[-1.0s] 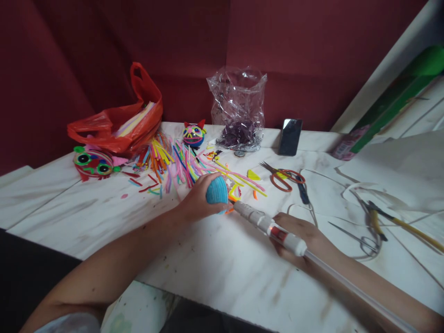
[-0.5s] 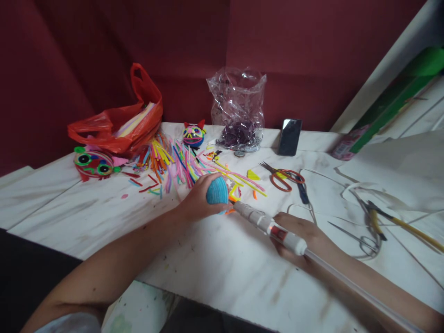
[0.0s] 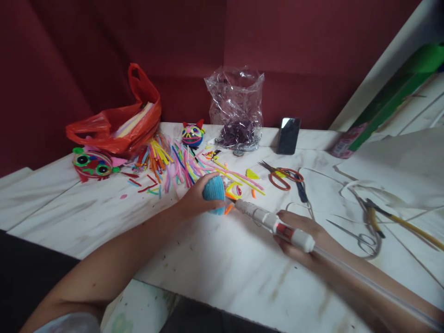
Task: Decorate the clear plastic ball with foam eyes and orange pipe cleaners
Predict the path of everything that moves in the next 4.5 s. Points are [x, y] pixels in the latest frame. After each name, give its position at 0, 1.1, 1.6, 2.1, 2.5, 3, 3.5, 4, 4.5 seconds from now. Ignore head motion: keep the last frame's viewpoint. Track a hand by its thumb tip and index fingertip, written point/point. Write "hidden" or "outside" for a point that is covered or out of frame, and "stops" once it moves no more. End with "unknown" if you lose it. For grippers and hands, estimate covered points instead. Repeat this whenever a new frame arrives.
white hot glue gun: [278, 228] [275, 229] [309, 191] [287, 206] [284, 204] stops
left hand: [225, 204]/[218, 174] [228, 206]/[220, 175] [224, 199]/[216, 173] [224, 194]/[215, 172] [224, 196]/[215, 173] [224, 197]/[215, 173] [224, 198]/[215, 174] [224, 198]/[215, 174] [226, 201]/[216, 174]
right hand: [278, 229]/[280, 238] [275, 230]/[273, 238] [297, 210]/[294, 204] [301, 216]/[299, 213] [241, 217]/[227, 204] [240, 215]/[225, 201] stops

